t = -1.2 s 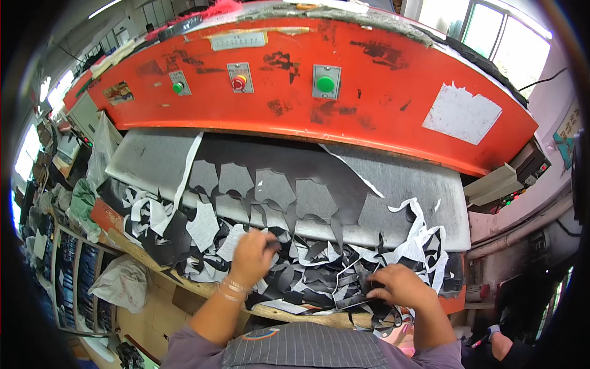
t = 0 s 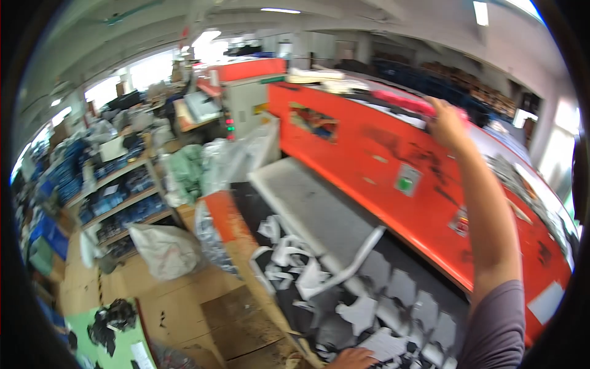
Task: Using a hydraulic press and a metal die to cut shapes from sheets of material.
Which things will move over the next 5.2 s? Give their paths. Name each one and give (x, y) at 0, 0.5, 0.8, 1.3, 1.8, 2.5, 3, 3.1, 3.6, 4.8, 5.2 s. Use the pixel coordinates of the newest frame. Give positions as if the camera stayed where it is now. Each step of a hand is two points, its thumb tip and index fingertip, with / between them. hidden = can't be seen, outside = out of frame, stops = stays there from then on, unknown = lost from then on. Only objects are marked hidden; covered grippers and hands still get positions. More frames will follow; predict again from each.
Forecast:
leaf-shaped metal cutting die: hidden (426, 109) (472, 264) (457, 312) (456, 313) (457, 315) hidden hidden hidden (458, 312) (484, 338)
grey-white cut fabric pieces: (384, 345) (384, 345) (384, 345) (384, 345) (384, 345) (384, 345) (384, 345) (384, 345) (384, 345) (328, 299) (316, 306)
left hand: outside/(374, 362) outside/(366, 359) (360, 361)/(363, 346) (358, 353)/(362, 345) (357, 347)/(360, 343) (372, 304)/(374, 297) (362, 178)/(356, 185) (365, 185)/(357, 195) (371, 331)/(373, 307) (315, 299)/(305, 286) (293, 300)/(288, 295)
right hand: (424, 119)/(425, 99) (437, 125)/(443, 120) (473, 291)/(480, 279) (441, 334)/(462, 319) (442, 340)/(460, 320) (444, 342)/(463, 322) (478, 291)/(490, 290) (476, 295)/(486, 296) outside (453, 327)/(465, 318) (483, 342)/(484, 335)

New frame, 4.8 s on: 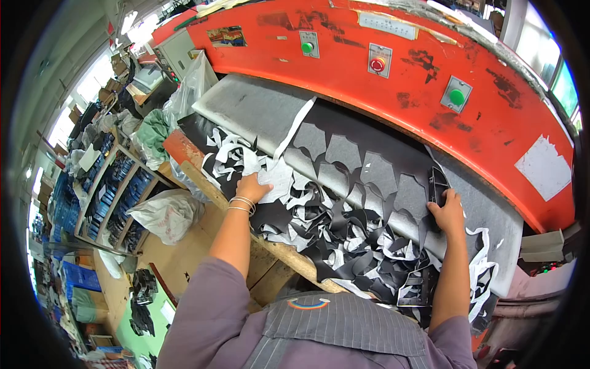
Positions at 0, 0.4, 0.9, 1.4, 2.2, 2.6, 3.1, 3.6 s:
leaf-shaped metal cutting die: (437, 187) (475, 222) (434, 242) (416, 277) (292, 255) (241, 257) (213, 272) (203, 204)
grey-white cut fabric pieces: (276, 180) (251, 181) (276, 207) (271, 184) (262, 225) (226, 248) (186, 295) hidden
left hand: (269, 185)/(259, 176) (239, 186)/(233, 182) (266, 218)/(254, 210) (256, 189)/(252, 180) (251, 233)/(254, 221) (222, 255)/(226, 245) (182, 301)/(181, 292) outside
right hand: (434, 205)/(448, 196) (473, 228)/(474, 219) (428, 267)/(441, 243) (409, 287)/(421, 269) (282, 270)/(295, 257) (235, 267)/(248, 260) (213, 271)/(214, 274) (218, 227)/(218, 209)

